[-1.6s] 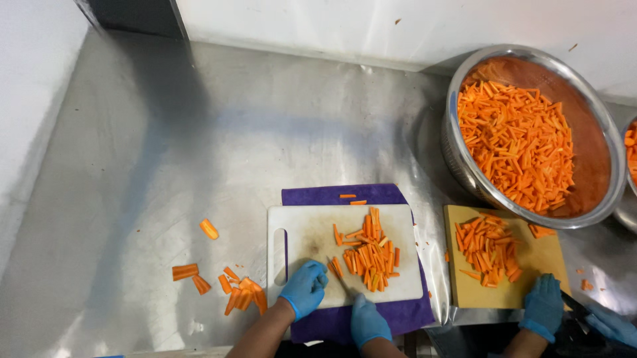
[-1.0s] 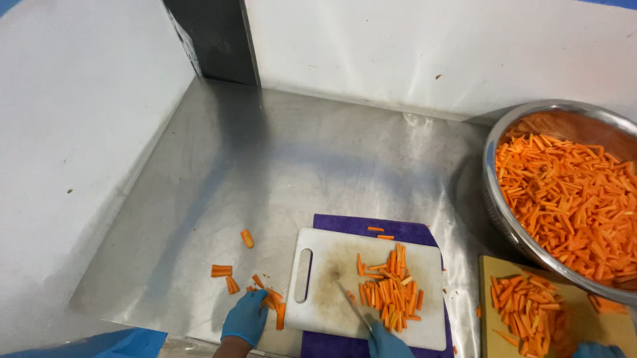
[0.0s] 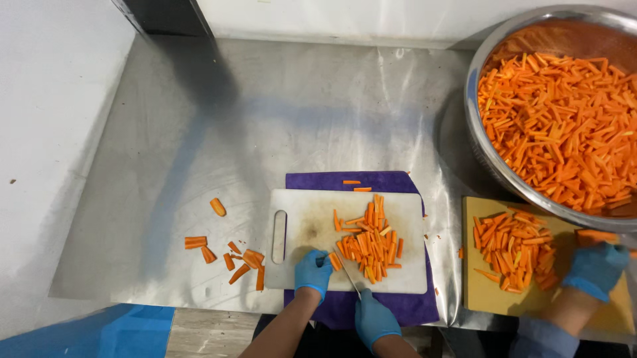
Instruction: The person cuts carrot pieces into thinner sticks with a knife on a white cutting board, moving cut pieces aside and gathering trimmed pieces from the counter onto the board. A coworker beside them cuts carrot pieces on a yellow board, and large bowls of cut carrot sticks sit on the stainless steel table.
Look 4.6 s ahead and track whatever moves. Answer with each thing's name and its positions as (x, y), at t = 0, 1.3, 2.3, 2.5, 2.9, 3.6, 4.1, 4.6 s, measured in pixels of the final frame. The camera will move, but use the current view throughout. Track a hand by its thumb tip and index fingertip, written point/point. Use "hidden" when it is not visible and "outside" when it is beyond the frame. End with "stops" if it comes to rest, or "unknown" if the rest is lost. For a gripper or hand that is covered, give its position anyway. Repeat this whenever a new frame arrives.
kitchen knife: (351, 279) (345, 266) (355, 265) (356, 268) (349, 271) stops
wide carrot slab: (253, 259) (250, 257) (331, 255) (333, 253) (335, 256) (329, 248) (330, 251) hidden
left hand: (331, 251)/(329, 246) (251, 261)/(245, 248) (332, 249)/(327, 252) (337, 248)/(330, 254) (336, 243)/(324, 248) (337, 253)/(328, 256) (331, 251)/(327, 255) (298, 258)/(299, 253)
right hand: (356, 297)/(361, 294) (347, 282)/(353, 276) (360, 276)/(366, 275) (358, 282)/(364, 280) (355, 288)/(361, 289) (351, 290)/(356, 290) (349, 283)/(354, 283) (355, 285)/(356, 284)

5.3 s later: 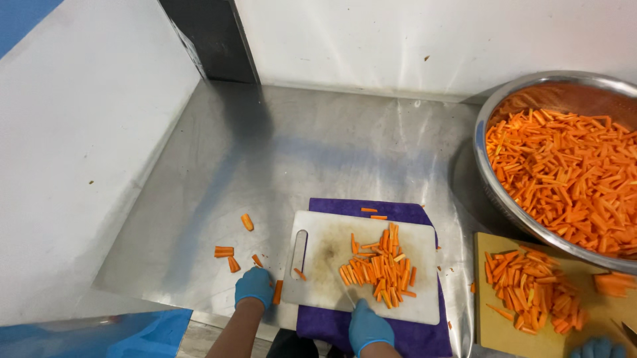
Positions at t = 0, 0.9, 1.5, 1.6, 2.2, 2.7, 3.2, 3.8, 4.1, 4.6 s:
kitchen knife: (348, 296) (362, 297) (362, 300) (363, 300) (364, 302) (366, 303) (355, 307) (356, 303) (346, 301) (360, 302)
thin carrot sliver: (300, 274) (300, 274) (300, 274) (300, 274) (300, 274) (300, 274) (300, 274) (303, 278) (305, 281) (342, 275)
long rectangular carrot slice: (278, 291) hidden hidden hidden hidden hidden (341, 282) (341, 285) (341, 284) hidden
left hand: (271, 279)/(264, 275) (277, 287)/(282, 272) (274, 297)/(283, 275) (273, 299)/(285, 272) (269, 316)/(284, 295) (347, 292)/(346, 255) (337, 279)/(339, 269) (302, 282)/(312, 263) (307, 280)/(309, 274) (330, 270)/(333, 261)
right hand: (355, 307)/(359, 306) (364, 307)/(371, 303) (366, 312)/(373, 305) (366, 312)/(373, 306) (367, 311)/(373, 305) (365, 314)/(372, 306) (357, 320)/(363, 316) (361, 322)/(365, 322) (355, 322)/(358, 316) (359, 319)/(365, 316)

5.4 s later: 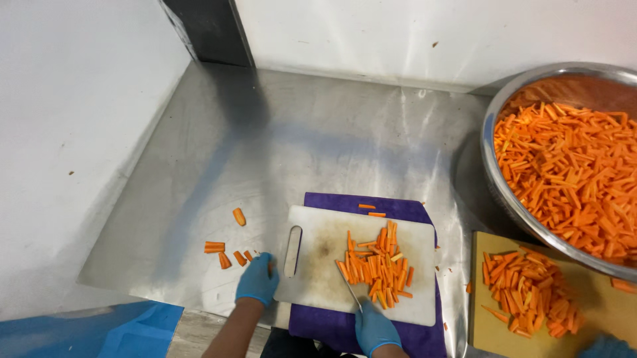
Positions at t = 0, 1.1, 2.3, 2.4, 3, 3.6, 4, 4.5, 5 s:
kitchen knife: (352, 292) (352, 300) (358, 296) (357, 296) (353, 305) (348, 299) (348, 297) (347, 307) (361, 301)
long tapered carrot slice: (270, 271) (343, 283) hidden hidden hidden hidden hidden hidden hidden
split carrot slab: (215, 247) (215, 247) (335, 285) (340, 286) (340, 286) (342, 286) (343, 286) (349, 287) hidden
wedge-shaped carrot piece: (225, 261) (225, 261) (225, 261) (225, 261) (225, 261) (225, 261) (225, 261) (229, 259) (333, 277)
left hand: (282, 265)/(276, 255) (334, 278)/(336, 268) (337, 272)/(333, 269) (347, 277)/(341, 276) (342, 281)/(336, 278) (340, 281)/(335, 276) (280, 264)/(275, 259) (254, 263)/(236, 233) (344, 289)/(340, 255)
right hand: (356, 304)/(360, 301) (358, 315)/(363, 315) (358, 310)/(365, 308) (356, 310)/(364, 310) (356, 318)/(364, 321) (353, 313)/(360, 315) (354, 316)/(359, 317) (351, 316)/(360, 307) (357, 314)/(367, 321)

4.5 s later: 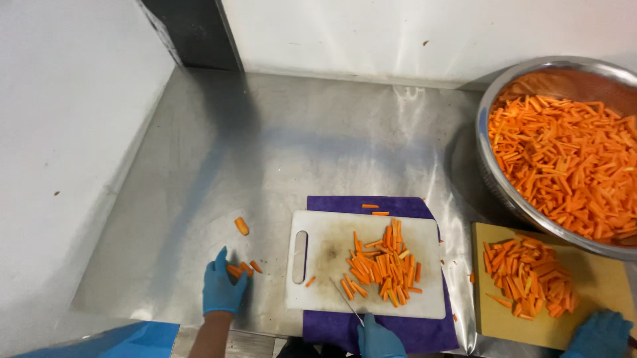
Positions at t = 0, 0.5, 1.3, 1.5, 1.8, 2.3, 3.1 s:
kitchen knife: (351, 307) (366, 300) (355, 297) (356, 295) (347, 309) (337, 321) (359, 302)
wedge-shaped carrot piece: (234, 271) (347, 282) (339, 278) (323, 288) (323, 288) (323, 288) hidden
rounded carrot piece: (242, 226) (242, 226) (242, 226) (242, 226) (244, 226) (289, 234) (348, 283)
left hand: (255, 271)/(234, 242) (348, 290)/(342, 256) (345, 294)/(347, 284) (316, 278)/(322, 268) (257, 249)/(267, 230) (294, 236)/(292, 229) (353, 283)/(349, 281)
right hand: (357, 316)/(365, 306) (363, 313)/(373, 319) (360, 314)/(365, 317) (355, 307)/(363, 312) (351, 318)/(360, 319) (341, 324)/(352, 320) (356, 311)/(365, 319)

